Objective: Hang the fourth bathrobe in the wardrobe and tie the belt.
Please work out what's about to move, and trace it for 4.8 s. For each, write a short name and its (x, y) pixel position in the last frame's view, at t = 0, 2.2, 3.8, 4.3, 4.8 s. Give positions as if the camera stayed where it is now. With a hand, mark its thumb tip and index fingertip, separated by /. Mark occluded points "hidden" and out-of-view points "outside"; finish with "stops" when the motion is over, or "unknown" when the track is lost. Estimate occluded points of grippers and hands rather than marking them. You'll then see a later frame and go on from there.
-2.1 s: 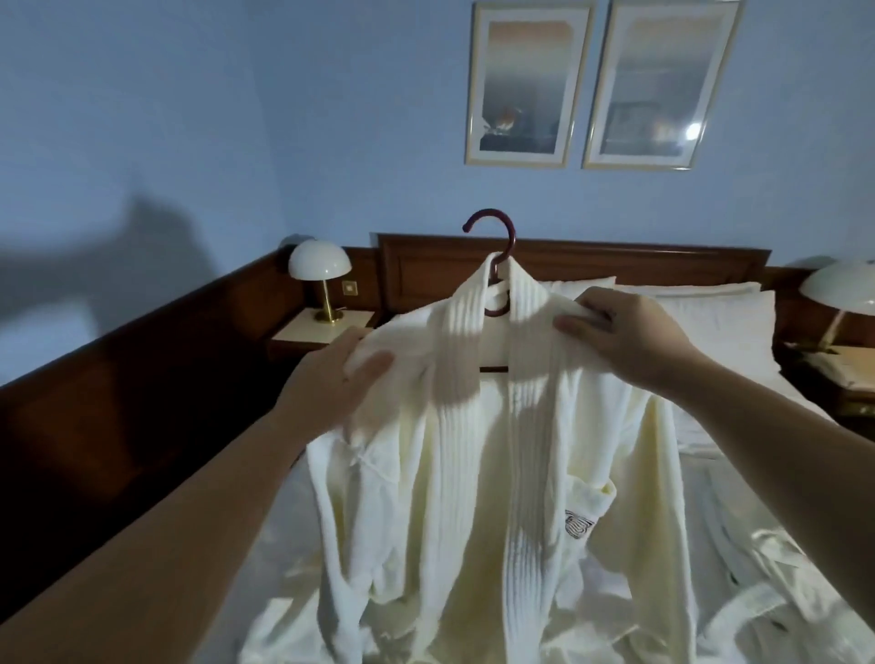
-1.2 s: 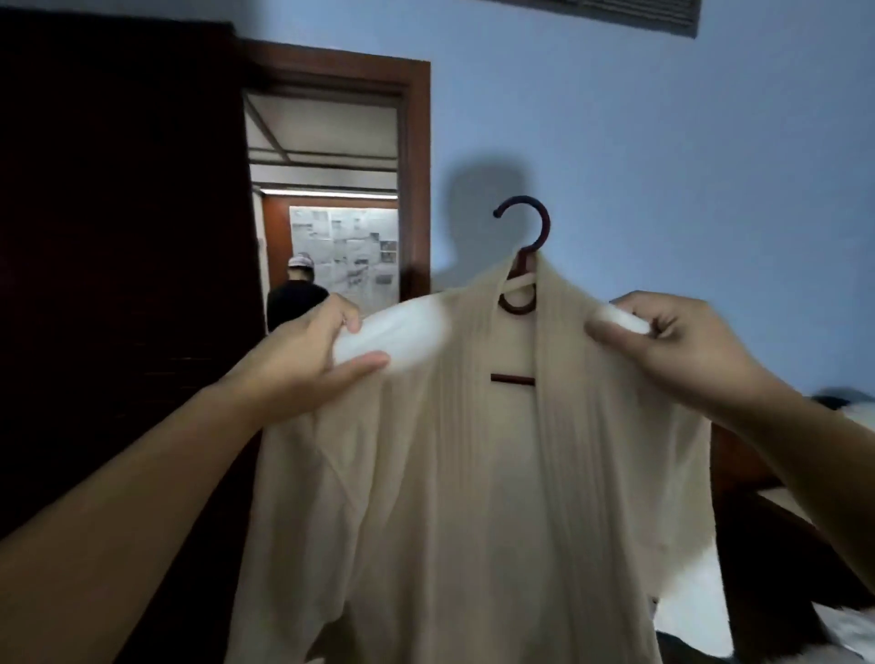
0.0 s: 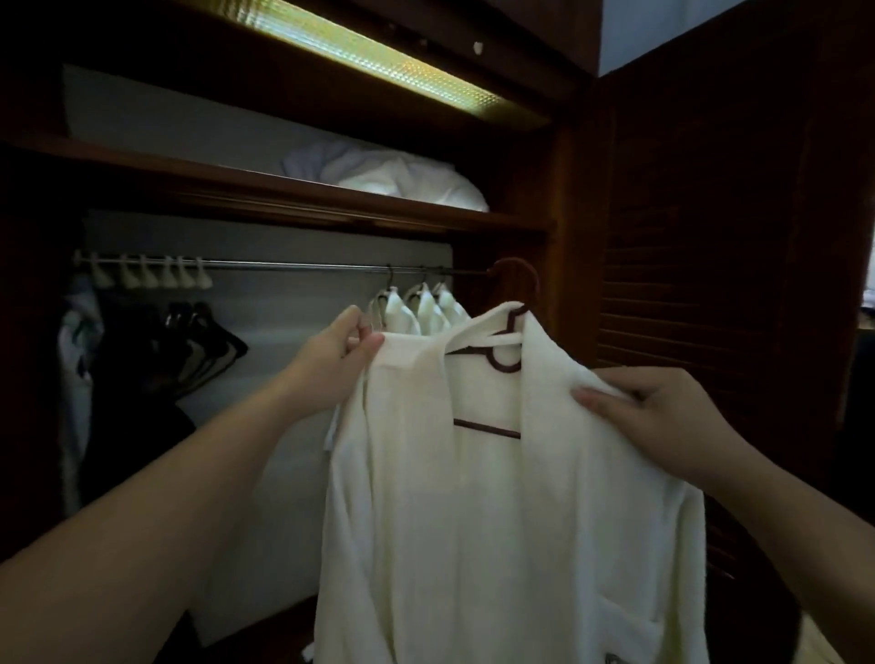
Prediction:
white bathrobe with pocket logo: (506, 493) (364, 347) (355, 358) (347, 363) (350, 378)
dark red hanger: (509, 335) (361, 291) stops
left hand: (379, 335)/(362, 346) (332, 306)/(333, 311) (324, 312)/(324, 308) (299, 302)/(298, 311) (306, 312)/(305, 320)
right hand: (579, 389)/(566, 378) (382, 301)/(384, 301) (391, 319)/(389, 315) (396, 321)/(392, 316) (395, 345)/(404, 333)

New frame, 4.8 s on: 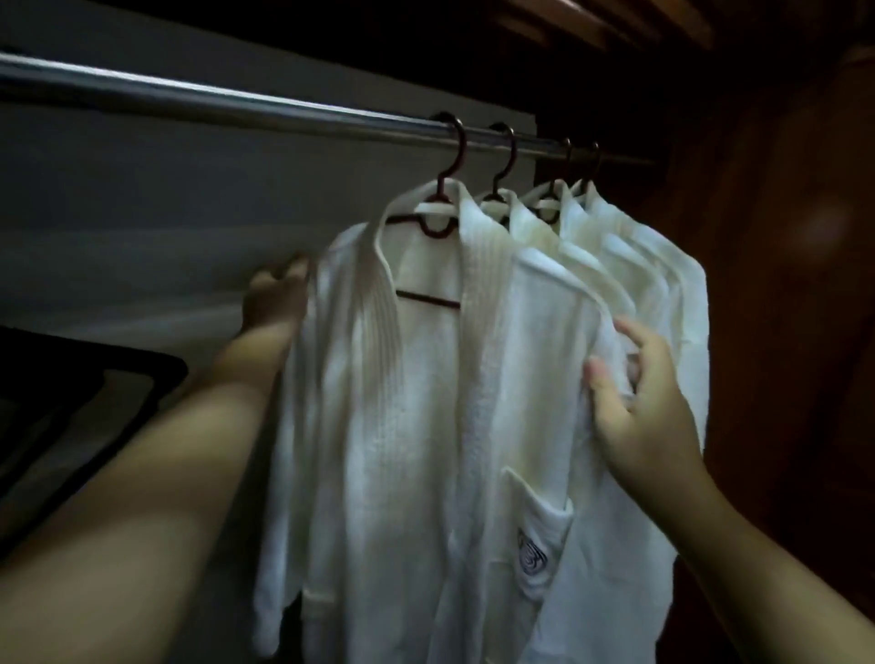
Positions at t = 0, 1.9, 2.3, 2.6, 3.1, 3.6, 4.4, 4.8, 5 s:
white bathrobe with pocket logo: (444, 438) (490, 461) (475, 449) (489, 471) (461, 473) (452, 475) (434, 489) (443, 494) (440, 508)
left hand: (298, 261)/(295, 280) (518, 634)/(417, 591) (450, 590)/(426, 565) (487, 617)/(465, 585) outside/(413, 663) (429, 600)/(414, 602) outside/(384, 650) outside outside

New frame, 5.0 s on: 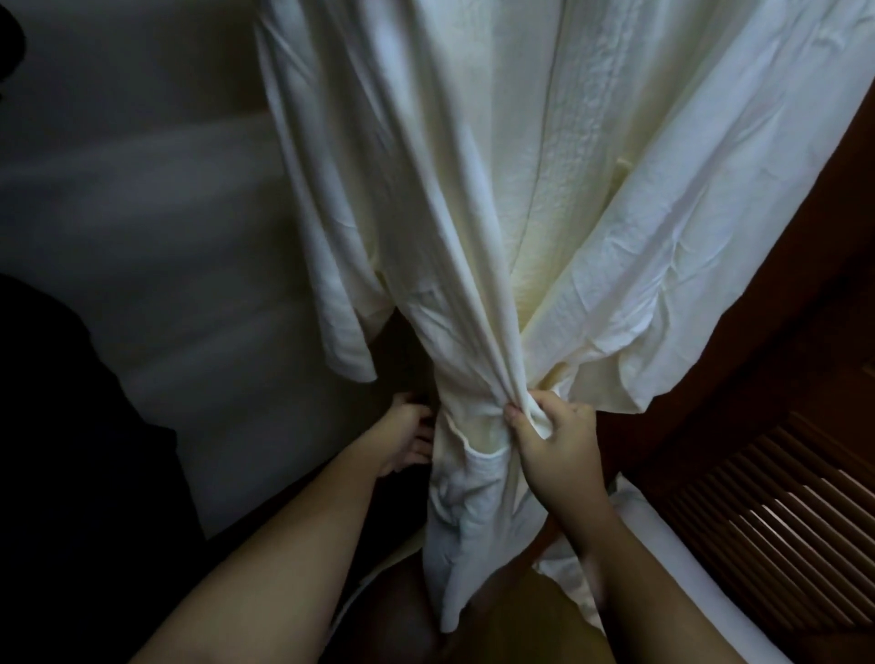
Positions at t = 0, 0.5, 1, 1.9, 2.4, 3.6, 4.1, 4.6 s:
white bathrobe with pocket logo: (472, 260) (469, 259) (456, 282) (522, 326) (523, 327) (539, 217) (524, 249) (510, 273)
left hand: (435, 417)/(438, 406) (469, 421)/(453, 430) (433, 519)/(428, 530) (484, 643)/(477, 624) outside (497, 537)/(509, 546) (459, 521)/(450, 517) (422, 480)/(421, 478)
right hand: (508, 404)/(510, 400) (503, 408)/(516, 381) (493, 426)/(513, 378) (590, 655)/(597, 637) outside (522, 510)/(539, 509) (495, 541)/(495, 577) (467, 542)/(491, 575)

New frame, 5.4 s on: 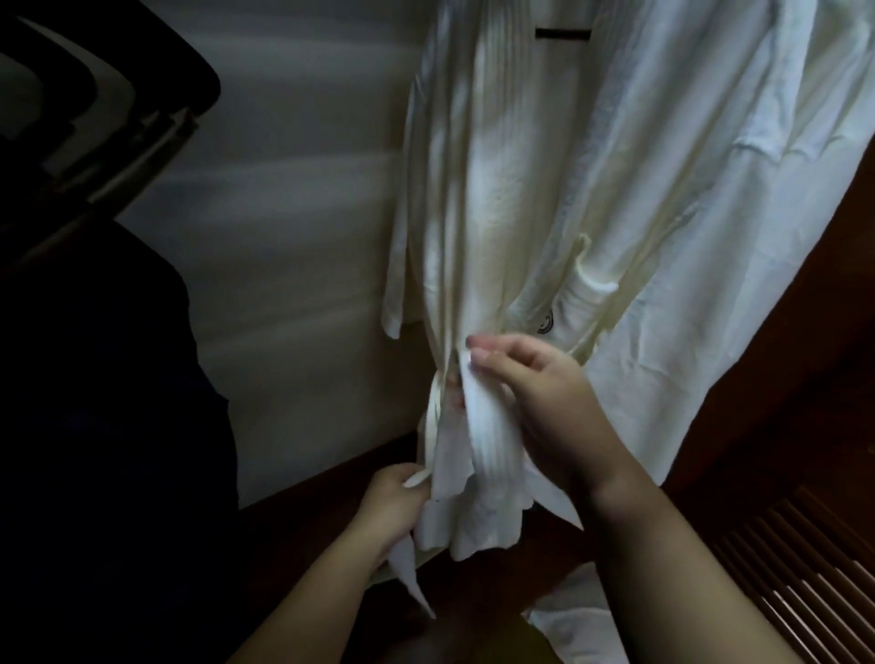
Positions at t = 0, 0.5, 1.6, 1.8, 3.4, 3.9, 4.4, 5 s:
white bathrobe with pocket logo: (547, 246) (541, 258) (545, 270) (542, 274) (559, 250) (547, 249) (545, 230) (593, 148)
dark red hanger: (561, 34) (561, 34) (561, 34) (561, 34) (561, 34) (561, 34) (561, 34) outside
left hand: (451, 475)/(445, 489) (433, 460)/(440, 458) (439, 419)/(428, 442) (432, 395)/(427, 416) (418, 308)/(416, 309) (396, 302)/(391, 308) (419, 300)/(412, 297) outside
right hand: (476, 355)/(470, 350) (432, 414)/(447, 421) unknown

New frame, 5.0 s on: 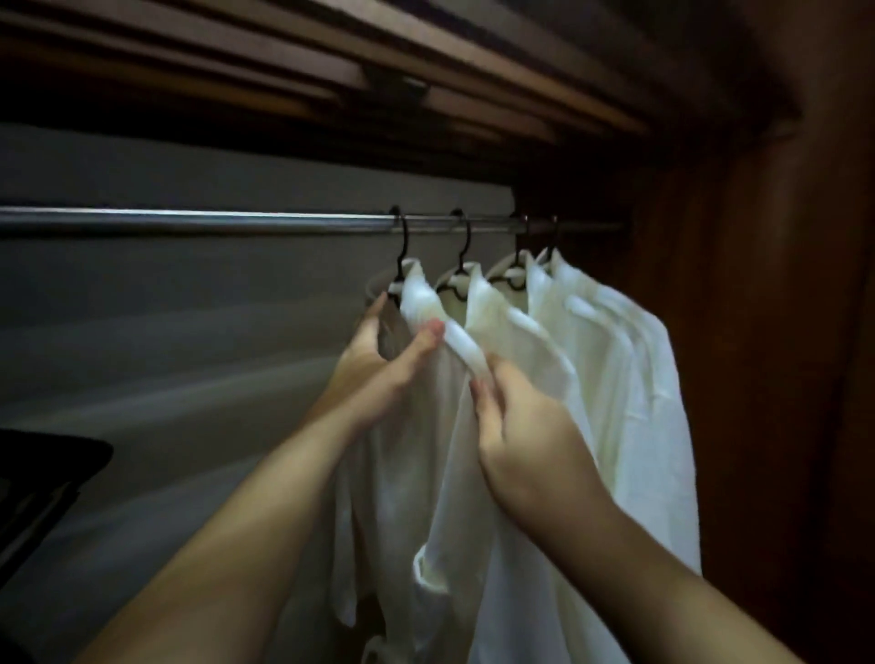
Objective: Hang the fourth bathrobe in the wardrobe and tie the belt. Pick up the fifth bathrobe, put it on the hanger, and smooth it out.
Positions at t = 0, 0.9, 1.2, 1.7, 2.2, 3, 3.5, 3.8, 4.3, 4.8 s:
white bathrobe with pocket logo: (444, 472) (440, 460) (443, 470) (450, 499) hidden hidden hidden hidden hidden hidden
dark red hanger: (401, 274) (397, 263) (393, 266) (415, 316) hidden hidden hidden hidden hidden hidden
white bathrobe: (526, 356) (545, 427) (547, 439) (551, 412) hidden hidden hidden hidden hidden hidden
left hand: (437, 318)/(388, 285) (454, 304)/(390, 271) (455, 304)/(390, 269) (868, 567)/(786, 453) unknown
right hand: (479, 379)/(467, 372) (527, 341)/(531, 330) (539, 328)/(538, 334) (851, 592)/(852, 494) unknown

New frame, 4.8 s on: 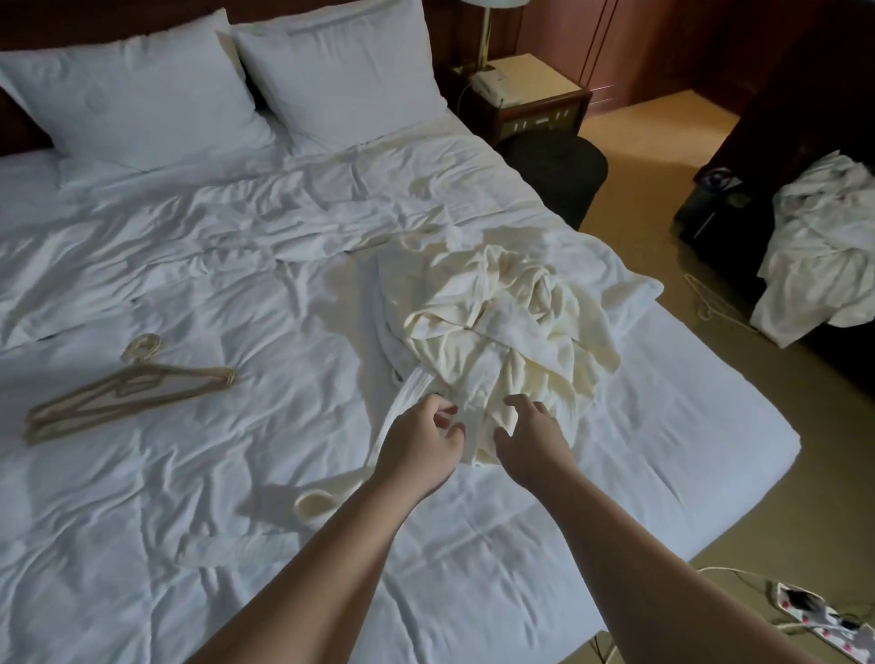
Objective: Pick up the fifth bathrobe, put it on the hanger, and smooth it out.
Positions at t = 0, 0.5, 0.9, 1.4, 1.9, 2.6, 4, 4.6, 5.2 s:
cream bathrobe: (509, 342) (509, 342) (505, 347) (465, 368) (165, 569) outside (222, 588) (75, 662) (174, 599)
left hand: (458, 423)/(455, 410) (479, 381)/(464, 372) (470, 396)/(465, 398) (334, 443)/(324, 464) outside outside (32, 591)/(51, 594) outside (98, 607)/(83, 560)
right hand: (500, 428)/(506, 398) (505, 370)/(528, 325) (500, 383)/(501, 372) (382, 452)/(378, 439) (151, 565)/(133, 489) outside (272, 515)/(269, 491) (87, 581)/(87, 536) (210, 509)/(209, 505)

